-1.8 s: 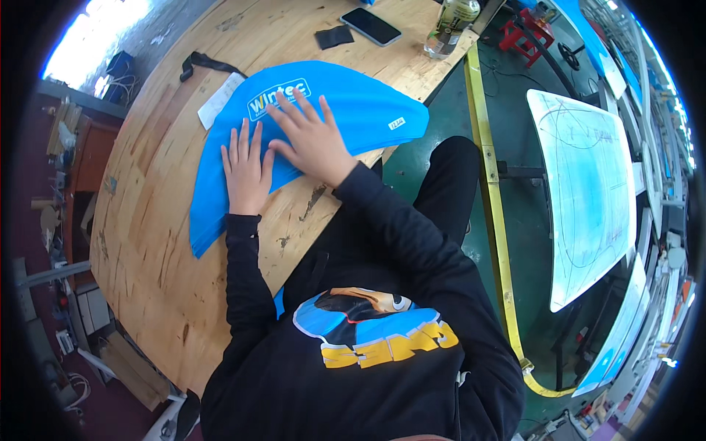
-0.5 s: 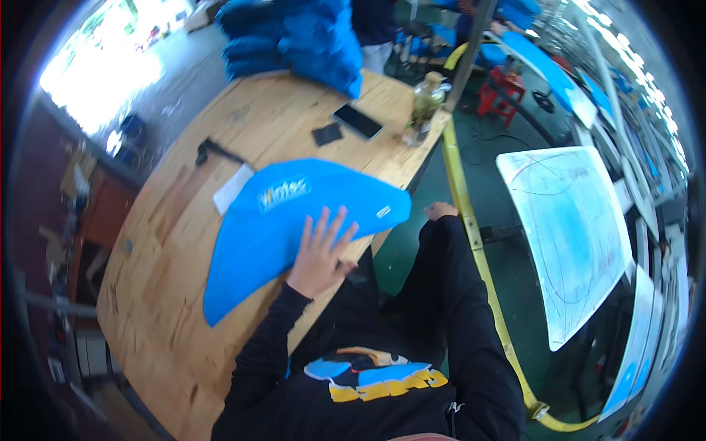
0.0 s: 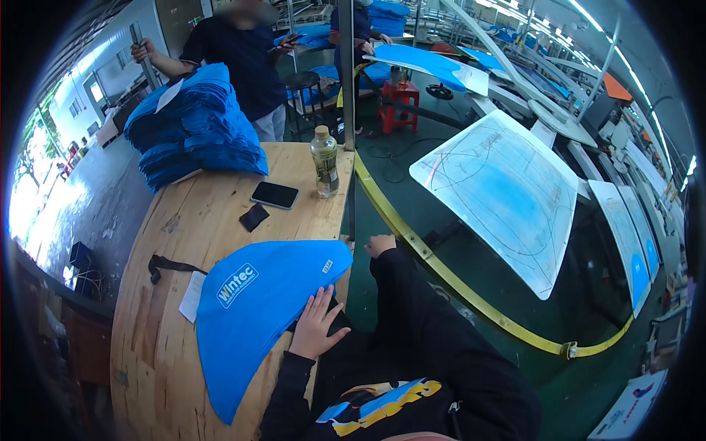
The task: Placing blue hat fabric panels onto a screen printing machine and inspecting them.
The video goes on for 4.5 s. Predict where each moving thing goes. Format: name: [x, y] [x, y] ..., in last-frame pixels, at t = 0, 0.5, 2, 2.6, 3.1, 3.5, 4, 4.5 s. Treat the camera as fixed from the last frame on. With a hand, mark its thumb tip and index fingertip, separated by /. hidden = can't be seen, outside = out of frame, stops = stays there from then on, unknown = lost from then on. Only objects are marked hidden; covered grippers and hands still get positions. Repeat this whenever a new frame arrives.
blue Wintec fabric panel: [639, 272] [639, 272] [639, 272] [639, 272] [639, 272] [639, 272] [480, 213] [486, 206]
left hand: [350, 328]/[340, 304] [346, 326]/[340, 308] [342, 323]/[340, 308] [354, 319]/[351, 306] [467, 268]/[473, 261] [490, 227]/[494, 211] [424, 171]/[423, 164] [481, 200]/[485, 193]
right hand: [365, 247]/[374, 245] [366, 245]/[375, 244] [365, 245]/[374, 243] [364, 257]/[368, 250] [421, 286]/[418, 274] [563, 275]/[565, 268] [546, 279]/[551, 273] [532, 235]/[532, 235]

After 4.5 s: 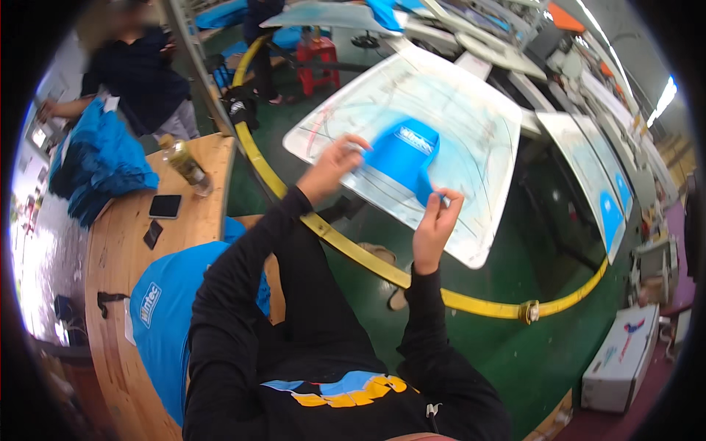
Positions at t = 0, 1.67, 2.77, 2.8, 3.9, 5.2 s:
blue Wintec fabric panel: [404, 157] [147, 341] [149, 339] [148, 338] [170, 326] [165, 309]
left hand: [359, 162]/[365, 152] [170, 410]/[166, 404] [142, 382]/[142, 382] [137, 370]/[136, 369] [137, 315]/[135, 312] [152, 312]/[143, 297]
right hand: [435, 197]/[436, 195] [233, 222]/[233, 225] [213, 231]/[213, 228] [200, 238]/[200, 236] [151, 270]/[147, 268] [96, 398]/[85, 413]

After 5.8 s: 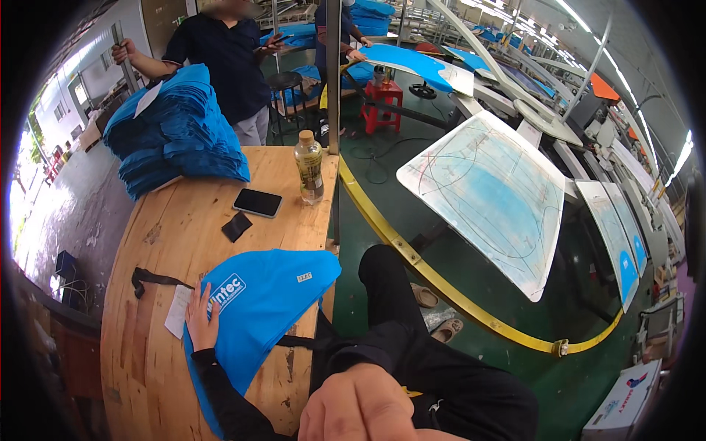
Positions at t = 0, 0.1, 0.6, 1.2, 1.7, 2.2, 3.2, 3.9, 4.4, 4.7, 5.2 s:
blue Wintec fabric panel: [628, 273] [628, 273] [628, 273] [628, 273] [628, 273] [628, 273] [498, 210] [508, 211] [420, 339] [336, 402] [243, 333]
right hand: outside outside [311, 410]/[287, 418] [368, 306]/[365, 292] [350, 287]/[348, 279] [364, 285]/[358, 278] [533, 279]/[540, 274] [516, 240]/[514, 238] [492, 243]/[487, 241] [388, 184]/[378, 182] [340, 229]/[338, 231]

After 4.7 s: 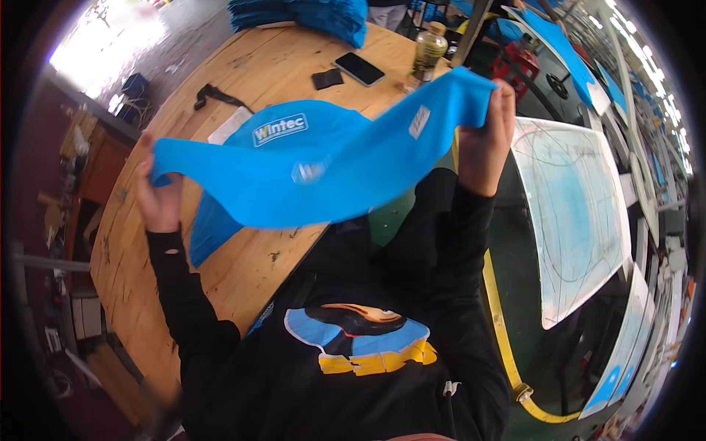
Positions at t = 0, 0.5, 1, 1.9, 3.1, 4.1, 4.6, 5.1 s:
blue Wintec fabric panel: [325, 185] [280, 154] [269, 181] [283, 154] [294, 150] stops
left hand: [150, 166]/[157, 134] [189, 222]/[190, 212] [148, 244]/[148, 228] [188, 232]/[190, 226] [314, 158]/[306, 131] [403, 236]/[415, 214] [397, 222]/[405, 206] [391, 218]/[400, 205]
right hand: [501, 92]/[491, 85] [428, 127]/[425, 128] [468, 116]/[461, 112] [422, 135]/[420, 136] [434, 157]/[439, 157] [432, 168]/[443, 169] [427, 165]/[435, 167] [424, 160]/[428, 162]

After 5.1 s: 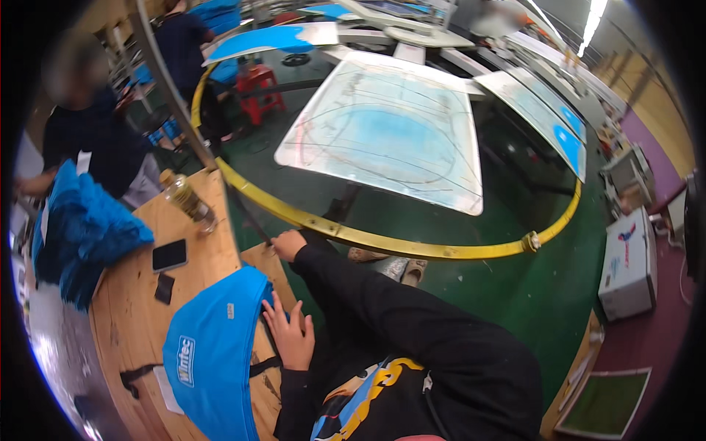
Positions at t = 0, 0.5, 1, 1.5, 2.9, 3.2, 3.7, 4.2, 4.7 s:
blue Wintec fabric panel: [568, 146] [568, 146] [568, 146] [568, 146] [384, 150] [389, 149] [439, 113] [392, 141] [340, 334]
left hand: [307, 318]/[300, 304] [337, 314]/[337, 294] outside/[576, 408] [409, 390]/[551, 309] [290, 142]/[286, 138] [314, 125]/[311, 114] [389, 69]/[383, 62] [384, 71]/[381, 62] outside/[177, 440]
right hand: [276, 249]/[280, 246] [276, 252]/[278, 250] [279, 270]/[280, 268] [405, 199]/[403, 194] [475, 186]/[479, 183] [463, 171]/[465, 168] [433, 140]/[439, 135] [402, 164]/[408, 138] [315, 169]/[295, 175]

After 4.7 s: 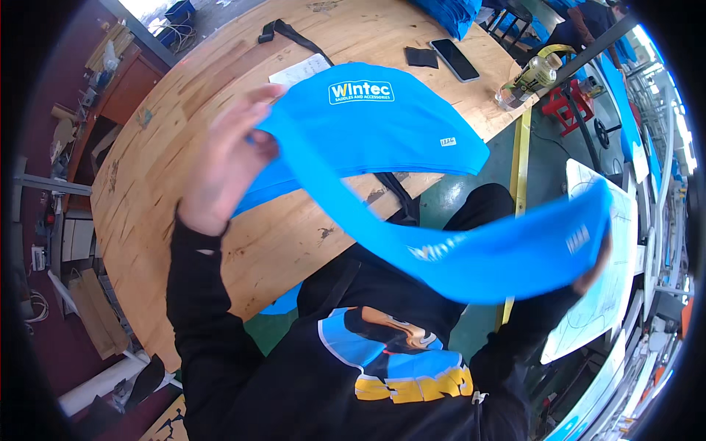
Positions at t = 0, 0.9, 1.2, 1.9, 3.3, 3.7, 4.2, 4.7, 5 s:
blue Wintec fabric panel: [441, 262] [363, 118] [363, 118] [346, 123] [384, 120] stops
left hand: [260, 105]/[282, 88] [223, 180]/[225, 173] [208, 169]/[210, 161] [140, 124]/[145, 108] [285, 130]/[285, 123] unknown
right hand: [601, 217]/[591, 198] [505, 150]/[503, 149] [507, 137]/[505, 136] [557, 87]/[551, 79] [497, 179]/[495, 180] [472, 182]/[476, 179] [490, 194]/[489, 191] [570, 343]/[572, 342] [544, 353]/[549, 358]

